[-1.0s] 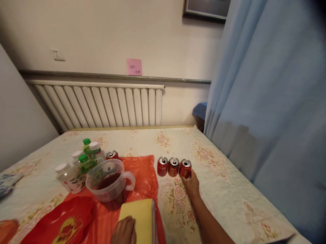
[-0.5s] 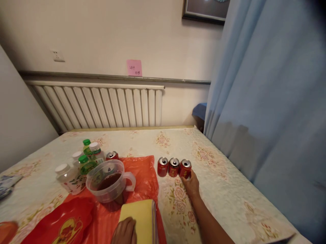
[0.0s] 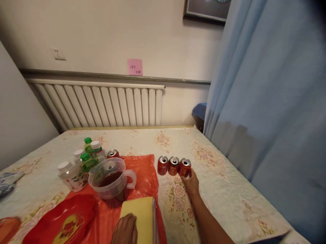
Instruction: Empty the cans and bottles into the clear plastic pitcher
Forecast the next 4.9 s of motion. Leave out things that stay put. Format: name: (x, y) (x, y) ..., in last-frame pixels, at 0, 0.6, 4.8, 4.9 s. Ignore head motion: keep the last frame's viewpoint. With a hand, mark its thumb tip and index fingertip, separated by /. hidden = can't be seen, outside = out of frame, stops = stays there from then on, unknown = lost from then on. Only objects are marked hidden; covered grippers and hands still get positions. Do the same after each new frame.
left hand: (134, 225)/(136, 218) (131, 228)/(136, 223) (81, 195)/(82, 196) (81, 195)/(82, 195)
right hand: (182, 174)/(188, 167) (185, 189)/(188, 183) (110, 163)/(107, 154) (109, 164)/(107, 156)

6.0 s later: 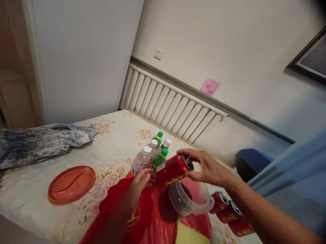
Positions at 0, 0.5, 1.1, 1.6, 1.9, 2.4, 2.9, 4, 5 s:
red drink can: (174, 169) (155, 187) (151, 178) (151, 178) (152, 178) (152, 179) (157, 183) (157, 186) (155, 183)
left hand: (151, 174)/(155, 172) (156, 203)/(158, 174) (152, 192)/(152, 169) (152, 191)/(150, 168) (153, 192)/(151, 168) (154, 193)/(152, 169) (156, 199)/(156, 173) (155, 200)/(158, 176) (152, 197)/(153, 173)
right hand: (188, 172)/(177, 154) (163, 191)/(151, 179) (164, 194)/(160, 178) outside/(139, 241) outside/(137, 243) (135, 243)/outside (150, 236)/outside (215, 197)/(205, 209) unknown

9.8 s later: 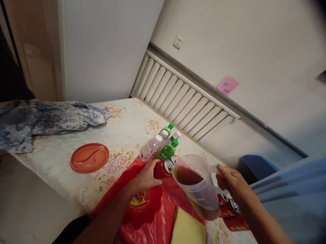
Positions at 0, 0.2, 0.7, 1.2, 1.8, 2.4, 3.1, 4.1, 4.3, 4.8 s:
red drink can: (163, 169) (163, 170) (163, 170) (163, 170) (162, 170) (163, 170) (163, 170) (163, 169) (163, 169) (160, 177)
left hand: (160, 181)/(162, 162) (160, 181)/(162, 161) (160, 181)/(162, 161) (160, 181)/(163, 162) (160, 181)/(163, 162) (160, 181)/(163, 163) (160, 181)/(163, 162) (160, 180)/(162, 161) (160, 180)/(162, 161) (159, 189)/(160, 167)
right hand: (217, 164)/(223, 185) (216, 165)/(223, 185) (216, 164)/(223, 184) (217, 164)/(223, 184) (217, 164)/(224, 184) (217, 164)/(224, 185) (224, 173)/(227, 193) (220, 183)/(213, 195) (220, 186)/(213, 198) (224, 191)/(213, 203)

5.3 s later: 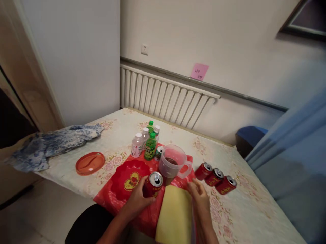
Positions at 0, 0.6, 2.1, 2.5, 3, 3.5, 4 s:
red drink can: (152, 185) (194, 210) (242, 192) (240, 192) stops
left hand: (153, 197)/(152, 176) (200, 228)/(196, 199) (179, 202)/(179, 196) stops
right hand: (189, 187)/(191, 181) (191, 223)/(193, 199) (239, 191)/(245, 189) (236, 196)/(241, 193) (236, 195)/(240, 192) (236, 195)/(241, 192) (237, 201)/(243, 199)

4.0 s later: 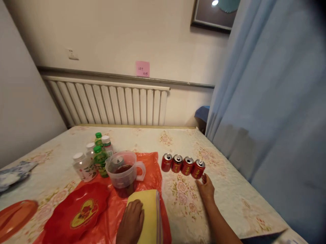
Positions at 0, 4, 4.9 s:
green and teal drink can: (118, 163) (108, 178) (97, 192)
left hand: (142, 210)/(144, 205) (98, 179)/(101, 180) (78, 199)/(82, 202)
right hand: (197, 178)/(203, 173) (172, 203)/(171, 202) (172, 205)/(172, 203)

